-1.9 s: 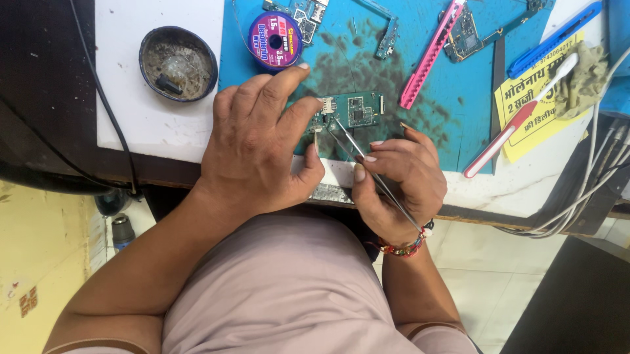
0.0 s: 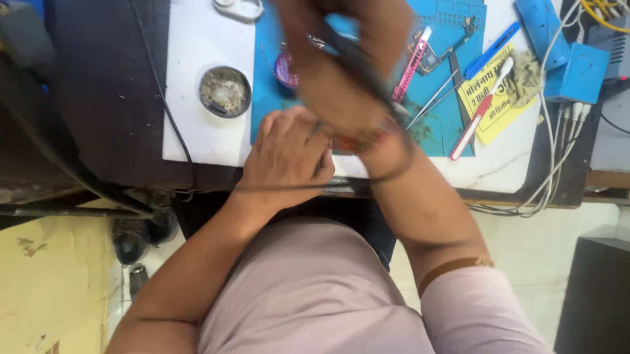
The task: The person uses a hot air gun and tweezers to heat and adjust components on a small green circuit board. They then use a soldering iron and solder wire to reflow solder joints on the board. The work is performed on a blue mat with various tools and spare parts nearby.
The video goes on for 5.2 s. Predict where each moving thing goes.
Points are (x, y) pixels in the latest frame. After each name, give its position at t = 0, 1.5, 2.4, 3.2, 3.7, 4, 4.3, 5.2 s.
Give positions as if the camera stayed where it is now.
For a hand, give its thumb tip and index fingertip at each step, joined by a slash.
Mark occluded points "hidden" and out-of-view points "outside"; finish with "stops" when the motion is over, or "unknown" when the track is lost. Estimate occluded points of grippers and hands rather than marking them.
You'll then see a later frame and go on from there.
dark-handled soldering iron: hidden (391, 192) (386, 190) (387, 190) (387, 190) (385, 189) (385, 190) (360, 159)
left hand: (329, 159)/(333, 133) (322, 155)/(321, 139) (322, 157)/(321, 140) (322, 155)/(321, 138) (323, 156)/(321, 139) (322, 156)/(319, 140) (323, 156)/(321, 139) (306, 157)/(309, 139)

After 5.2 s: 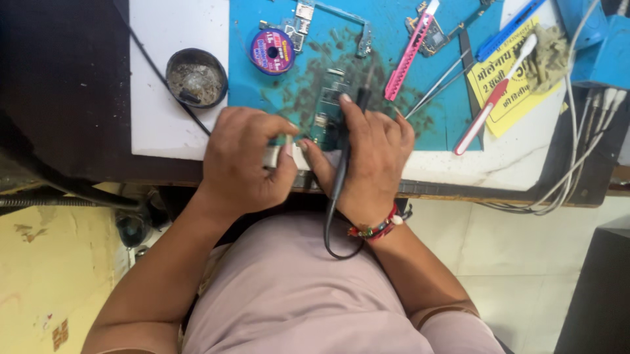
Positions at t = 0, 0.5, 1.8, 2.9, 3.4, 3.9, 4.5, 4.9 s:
small green circuit board: (329, 110) (308, 114) stops
dark-handled soldering iron: (345, 152) (385, 157) (381, 180) (381, 181) (384, 182) (387, 179) (381, 177) (368, 183)
left hand: (287, 148)/(288, 129) (302, 147)/(307, 128) (310, 146)/(313, 125) stops
right hand: (314, 143)/(341, 100) (370, 141)/(390, 109) (355, 152)/(370, 152) (356, 150)/(370, 151) (358, 148)/(369, 147) (358, 146)/(372, 147) (353, 145)/(367, 147) (345, 151)/(358, 149)

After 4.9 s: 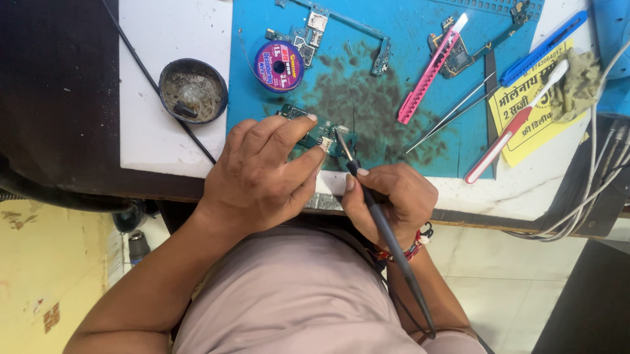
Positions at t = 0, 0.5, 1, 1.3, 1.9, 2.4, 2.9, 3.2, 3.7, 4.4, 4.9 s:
small green circuit board: (315, 130) (315, 131) (315, 131) (315, 131) (315, 131) (315, 130) (315, 129) (315, 129) (317, 132) (339, 123) (334, 124)
dark-handled soldering iron: (376, 214) (383, 212) (383, 212) (382, 212) (383, 212) (383, 211) (383, 211) (383, 210) (374, 186) (407, 204) (388, 226)
left hand: (313, 168)/(320, 146) (314, 169)/(320, 148) (314, 168)/(319, 148) (314, 168)/(320, 147) (314, 169)/(320, 147) (314, 168)/(320, 146) (314, 168)/(320, 146) (314, 168)/(320, 146) (313, 167)/(307, 151) (328, 168)/(315, 128) (307, 163)/(304, 143)
right hand: (353, 176)/(368, 176) (357, 176)/(371, 176) (357, 175)/(371, 174) (357, 175)/(371, 174) (357, 175)/(371, 175) (357, 175)/(371, 175) (357, 173)/(371, 174) (357, 175)/(370, 172) (356, 161)/(366, 140) (392, 176)/(413, 156) (356, 183)/(373, 183)

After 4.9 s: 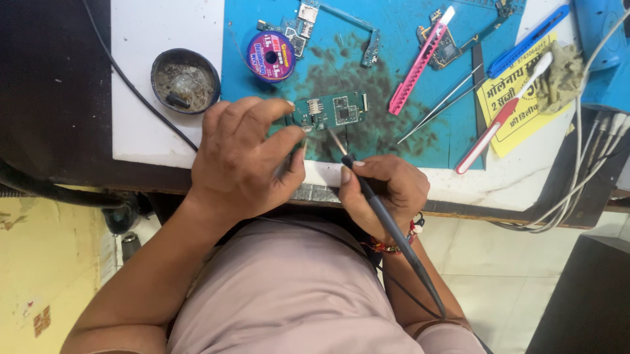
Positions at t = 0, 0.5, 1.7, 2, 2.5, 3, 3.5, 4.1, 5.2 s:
right hand: (349, 169)/(365, 168) (340, 166)/(357, 165) (339, 165)/(355, 163) (338, 167)/(352, 164) (342, 167)/(355, 165) stops

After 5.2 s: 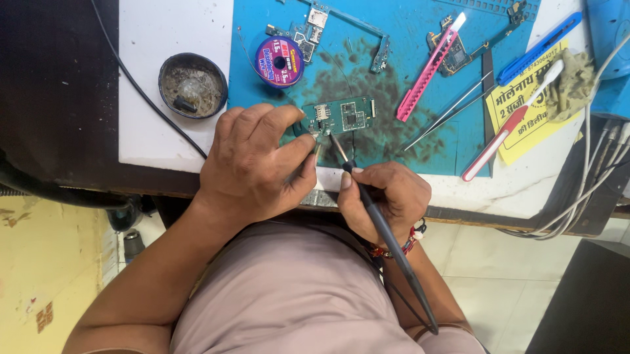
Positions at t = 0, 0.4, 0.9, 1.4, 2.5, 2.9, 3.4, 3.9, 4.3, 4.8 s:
metal tweezers: (452, 112) (452, 112) (452, 112) (452, 112) (452, 112) (452, 112) (452, 112) (452, 112) (444, 108) (494, 151)
dark-handled soldering iron: (375, 215) (375, 215) (375, 217) (375, 217) (374, 215) (374, 214) (389, 213) (449, 165) (436, 153) (474, 196)
left hand: (312, 159)/(306, 140) (312, 159)/(306, 140) (311, 157)/(305, 141) (311, 159)/(305, 140) (311, 158)/(307, 139) (311, 158)/(306, 139) (309, 157)/(306, 138) (288, 156)/(286, 153) (241, 139)/(227, 126) (219, 108)/(138, 56)
right hand: (348, 174)/(362, 177) (349, 174)/(362, 176) (349, 174)/(362, 177) (346, 174)/(360, 176) (344, 173)/(359, 174) (345, 173)/(359, 174) (366, 173)/(377, 166) (453, 146)/(452, 117) (452, 121)/(436, 112) (469, 143)/(509, 147)

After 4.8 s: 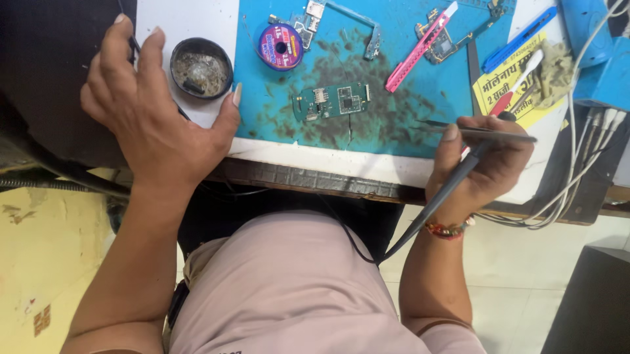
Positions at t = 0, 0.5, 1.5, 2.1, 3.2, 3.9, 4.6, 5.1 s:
metal tweezers: (477, 132) (404, 169) (397, 143) (394, 155) (281, 119) (272, 124) stops
dark-handled soldering iron: (463, 172) (416, 194) (422, 176) (407, 191) (374, 195) (373, 193) (369, 192) (367, 193)
round black flux tin: (201, 69) (299, 127) (302, 128) (212, 65) stops
left hand: (227, 96)/(157, 46) (321, 157)/(275, 105) (320, 153)/(277, 112) (298, 143)/(277, 117) (318, 118)/(297, 112) (314, 117)/(293, 111) stops
right hand: (454, 124)/(489, 124) (392, 166)/(421, 164) (403, 150)/(420, 140) (383, 154)/(411, 154) (349, 161)/(366, 158) (345, 158)/(360, 155) (343, 160)/(356, 155) (342, 161)/(355, 155)

